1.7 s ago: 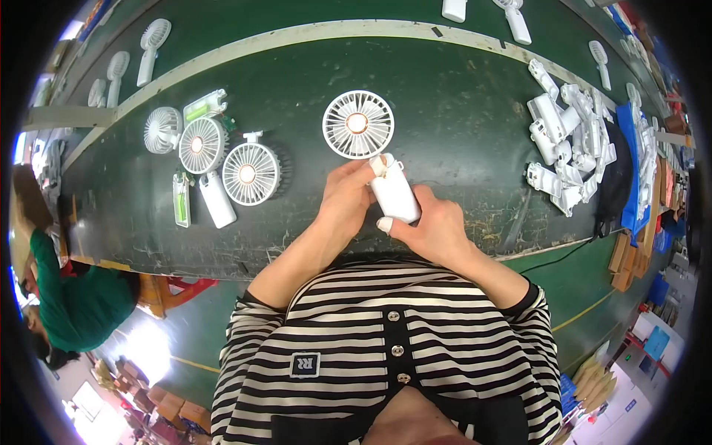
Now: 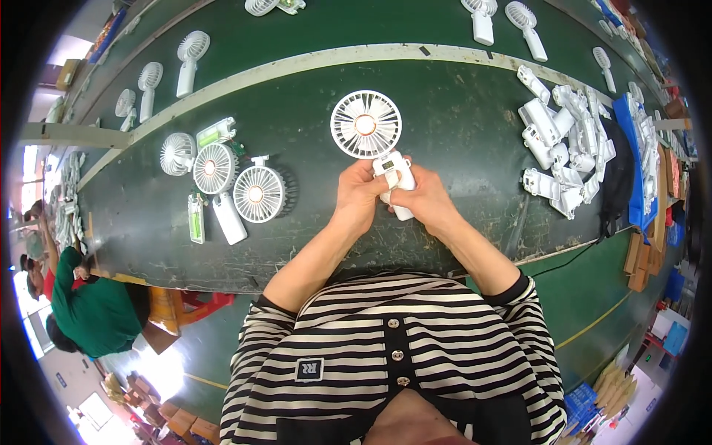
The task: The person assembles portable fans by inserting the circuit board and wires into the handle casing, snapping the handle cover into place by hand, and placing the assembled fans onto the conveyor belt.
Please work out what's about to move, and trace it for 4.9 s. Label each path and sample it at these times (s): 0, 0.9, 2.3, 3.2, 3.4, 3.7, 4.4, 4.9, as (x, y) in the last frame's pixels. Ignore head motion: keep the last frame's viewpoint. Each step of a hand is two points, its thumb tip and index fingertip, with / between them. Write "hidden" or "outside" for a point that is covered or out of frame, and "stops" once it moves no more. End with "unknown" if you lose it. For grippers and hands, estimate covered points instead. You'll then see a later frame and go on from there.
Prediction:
white portable fan: (376, 148) outside (520, 21) stops
white portable fan: (270, 6) (270, 6) (422, 109) (470, 120) (462, 137) (424, 169) (389, 157) (360, 144)
left hand: (396, 169)/(398, 155) (392, 138)/(394, 132) (423, 186)/(435, 164) (429, 180)/(423, 169) (414, 184)/(417, 181) (390, 177)/(384, 166) (392, 180)/(392, 169) (366, 155)/(375, 160)
right hand: (389, 192)/(387, 179) (406, 3)/outside (422, 124)/(439, 83) (525, 113)/(477, 90) (514, 124)/(458, 102) (480, 139)/(426, 128) (418, 138)/(405, 123) (410, 175)/(409, 158)

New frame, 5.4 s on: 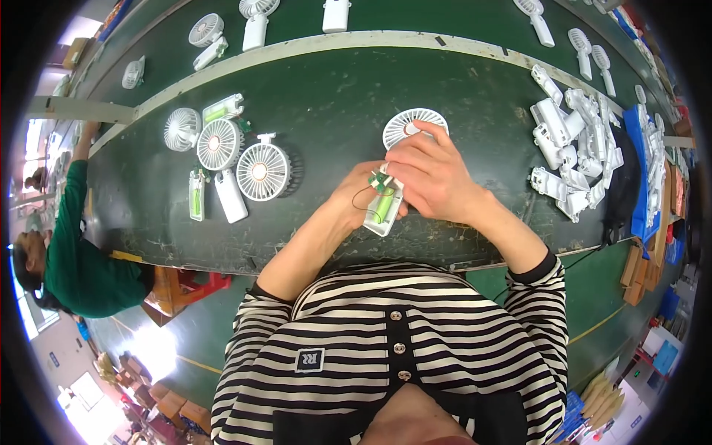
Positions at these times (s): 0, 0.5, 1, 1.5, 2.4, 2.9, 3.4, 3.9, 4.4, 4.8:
white portable fan: (400, 159) (404, 156) (395, 145) (393, 142) (396, 147) (395, 149) (393, 154) (397, 159) (397, 159) (382, 133)
left hand: (400, 169)/(406, 175) (402, 170)/(409, 177) (385, 151)/(403, 160) (384, 151)/(400, 154) (381, 149)/(399, 150) (383, 154)/(399, 157) (395, 178)/(401, 171) (398, 178)/(404, 178) (398, 173)/(405, 174) (394, 153)/(398, 149)
right hand: (405, 181)/(395, 168) (405, 187)/(401, 174) (410, 186)/(412, 175) (414, 178)/(414, 172) (423, 167)/(414, 158) (417, 176)/(411, 165) (413, 189)/(411, 178) (416, 188)/(417, 183) (418, 184)/(419, 180) (410, 179)/(414, 160)

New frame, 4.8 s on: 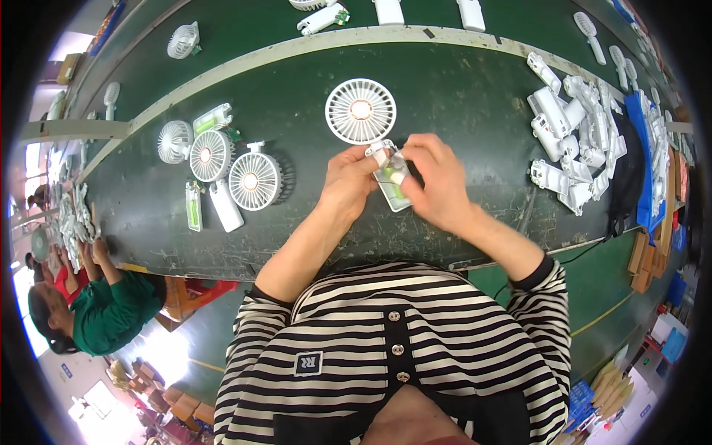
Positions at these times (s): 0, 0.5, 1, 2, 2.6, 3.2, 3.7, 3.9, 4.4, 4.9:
white portable fan: (372, 135) (357, 131) (353, 125) (371, 148) (375, 149) (384, 161) (355, 146) (359, 145) (357, 145) (358, 157)
white fan with open battery handle: (317, 10) (317, 10) (317, 10) outside (306, 21) (258, 112) stops
white fan with open battery handle: (184, 41) (184, 41) (184, 41) (184, 41) (184, 41) (229, 14) (215, 152) stops
white plastic handle cover: (544, 70) (544, 70) (544, 70) (544, 70) (544, 70) (544, 70) (544, 70) (519, 70) (444, 76) (422, 70)
white plastic handle cover: (546, 137) (546, 137) (546, 137) (546, 137) (546, 137) (546, 137) (546, 137) (529, 147) (474, 177) (467, 183)
white plastic handle cover: (551, 111) (551, 111) (551, 111) (551, 111) (551, 111) (551, 111) (551, 111) (529, 119) (467, 142) (465, 140)
left hand: (385, 154)/(390, 149) (370, 144)/(373, 134) (370, 140)/(372, 128) (376, 163)/(384, 159) (381, 160)/(387, 156) (393, 172)/(399, 168) (364, 159)/(372, 153) (365, 163)/(372, 157) (363, 161)/(372, 157) (362, 173)/(371, 170)
right hand: (403, 180)/(405, 161) (388, 166)/(391, 154) (386, 157)/(406, 130) (394, 22)/(381, 8) (265, 96)/(268, 85) (245, 34)/outside (289, 81)/(301, 29) (512, 60)/(529, 42) (454, 109)/(456, 88) (431, 97)/(426, 67)

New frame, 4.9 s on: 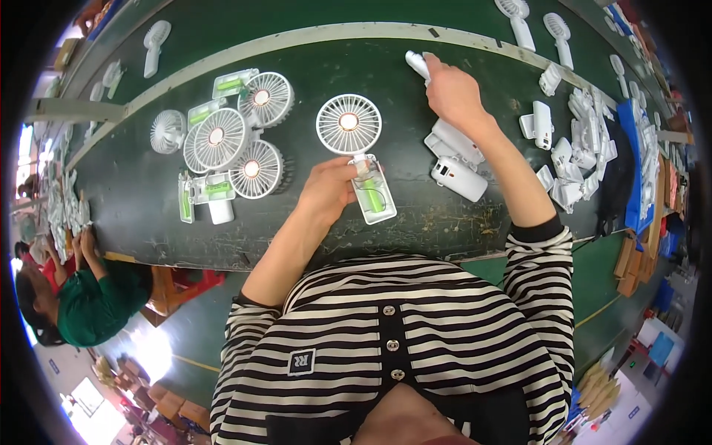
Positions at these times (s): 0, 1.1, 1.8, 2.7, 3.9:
white portable fan: (356, 148) (373, 154) (372, 152) (369, 153) (353, 142)
white plastic handle cover: (421, 67) (406, 165) (381, 185) (381, 187) (401, 185)
left hand: (360, 163)/(368, 161) (376, 168)/(382, 166) (357, 153)/(377, 158) (377, 159)/(384, 165) (382, 166)/(382, 155)
right hand: (428, 93)/(424, 64) (407, 189)/(422, 151) (386, 204)/(396, 167) (382, 209)/(396, 169) (388, 198)/(386, 188)

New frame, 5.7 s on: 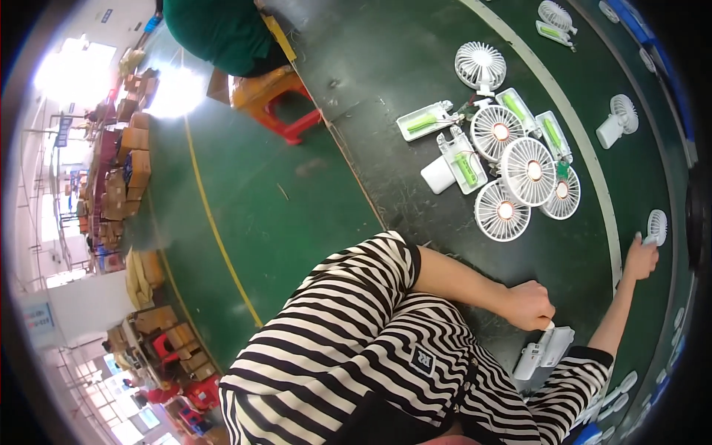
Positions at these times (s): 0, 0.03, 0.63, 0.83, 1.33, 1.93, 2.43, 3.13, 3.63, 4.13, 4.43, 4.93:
white portable fan: (653, 234) (655, 235) (652, 260) stops
white fan with open battery handle: (530, 170) (530, 170) (516, 154) (515, 161) (640, 275) (581, 328) (564, 319) (566, 318) (556, 309) (559, 301) (558, 304) (544, 320)
left hand: (546, 328)/(537, 322) (546, 328)/(537, 321) (554, 319)/(548, 311) (554, 316)/(552, 310) (543, 320)/(536, 312) (532, 306)/(554, 294) (525, 295)/(531, 283) (531, 307)/(533, 298) (528, 319)/(540, 313) (550, 307)/(544, 306) (547, 298)/(542, 305) (532, 313)/(525, 323)
right hand: (644, 246)/(656, 253) (643, 238)/(655, 242) (525, 177)/(547, 122) (519, 180)/(548, 121) (630, 302)/(654, 273) (578, 341)/(585, 326) (560, 335)/(565, 317) (567, 343)/(565, 321) (562, 321)/(561, 308) (560, 322)/(562, 308) (533, 332)/(550, 333) (531, 330)/(544, 326)

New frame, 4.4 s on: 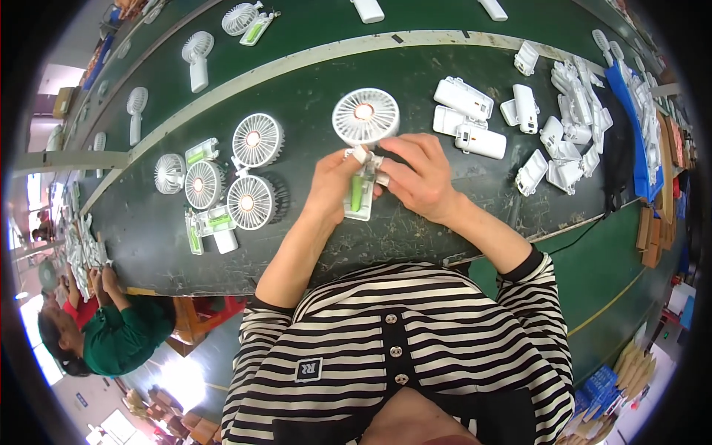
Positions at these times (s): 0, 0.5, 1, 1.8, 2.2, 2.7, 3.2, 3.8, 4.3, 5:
white fan with open battery handle: (363, 141) (383, 160) (382, 157) (370, 146) (372, 149) (373, 152) (374, 154) (372, 156) (375, 156) (361, 141)
left hand: (361, 152)/(375, 156) (378, 171)/(389, 181) (377, 167)/(391, 176) (366, 155)/(380, 155) (360, 152)/(378, 150) (360, 157)/(379, 153) (361, 160)/(379, 158) (377, 178)/(383, 173) (375, 175)/(384, 173) (372, 156)/(379, 151)
right hand: (390, 179)/(387, 160) (385, 181)/(375, 168) (387, 186)/(377, 172) (396, 178)/(392, 172) (402, 163)/(397, 158) (402, 166)/(393, 161) (400, 175)/(393, 170) (397, 186)/(391, 177) (396, 183)/(395, 176) (384, 175)/(392, 140)

